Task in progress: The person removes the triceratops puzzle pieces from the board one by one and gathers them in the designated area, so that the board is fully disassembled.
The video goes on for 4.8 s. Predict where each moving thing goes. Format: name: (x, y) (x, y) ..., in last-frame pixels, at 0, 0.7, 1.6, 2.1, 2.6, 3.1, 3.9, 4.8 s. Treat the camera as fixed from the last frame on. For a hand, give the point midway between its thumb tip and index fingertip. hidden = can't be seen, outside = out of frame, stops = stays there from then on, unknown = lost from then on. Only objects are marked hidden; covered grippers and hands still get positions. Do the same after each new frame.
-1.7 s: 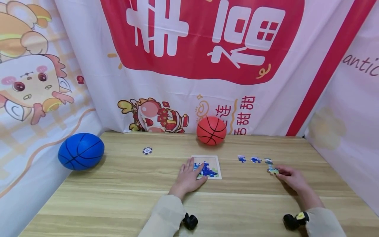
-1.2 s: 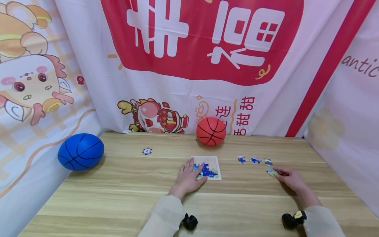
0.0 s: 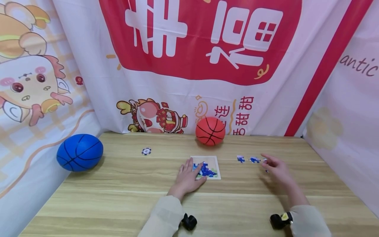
dark blue puzzle piece: (205, 167) (205, 167) (205, 167) (205, 167) (205, 167) (205, 167) (206, 164) (237, 160)
right hand: (258, 157) (223, 159) (204, 165) (204, 166) (204, 166) (204, 166) (204, 164) (236, 160)

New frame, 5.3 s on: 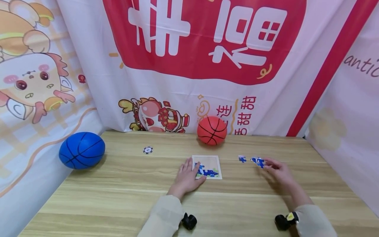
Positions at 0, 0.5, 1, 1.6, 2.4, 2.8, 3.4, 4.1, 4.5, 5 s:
right hand: (260, 162) (262, 166) (260, 168) (259, 168) (259, 162) (242, 159) (211, 160) (198, 165) stops

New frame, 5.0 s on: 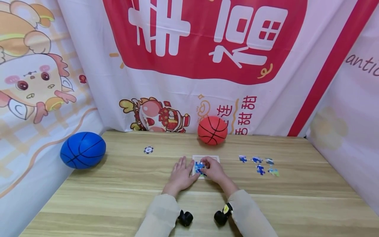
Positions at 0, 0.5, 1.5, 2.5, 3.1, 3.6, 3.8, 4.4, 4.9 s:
light blue puzzle piece: (200, 166) (200, 166) (201, 163) (237, 162) (249, 164) (248, 167) stops
right hand: (198, 165) (197, 165) (199, 162) (235, 161) (248, 164) (245, 166) stops

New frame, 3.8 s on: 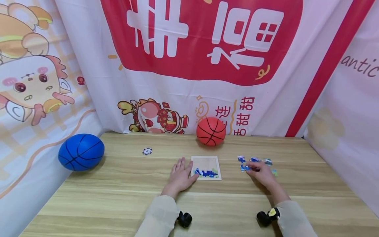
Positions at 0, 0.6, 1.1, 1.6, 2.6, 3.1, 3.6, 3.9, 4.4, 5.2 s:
blue and green corner puzzle piece: (214, 174) (214, 174) (214, 174) (214, 174) (214, 174) (214, 174) (215, 173) (214, 173) (214, 172) (238, 168)
right hand: (243, 167) (243, 167) (243, 165) (229, 163) (212, 173) (212, 174) (212, 173) (212, 172) (212, 171) (236, 167)

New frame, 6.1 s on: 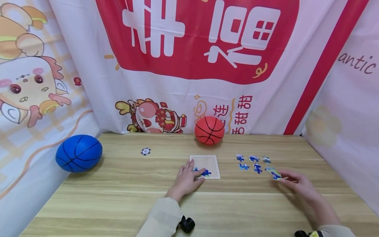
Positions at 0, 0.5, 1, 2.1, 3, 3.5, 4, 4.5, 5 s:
blue and green corner puzzle piece: (276, 175) (276, 180) (276, 183) hidden (277, 184) stops
right hand: (275, 175) (275, 180) (274, 181) (249, 165) (205, 171) stops

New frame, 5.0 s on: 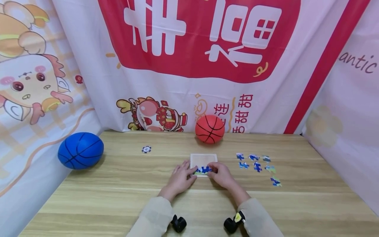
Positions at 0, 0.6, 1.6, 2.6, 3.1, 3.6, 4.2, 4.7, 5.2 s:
blue and white edge puzzle piece: (205, 170) (219, 167) (261, 171) (261, 179) stops
right hand: (204, 169) (219, 165) (259, 170) (261, 178) (261, 178) (257, 171) (208, 166) (194, 166) (194, 169)

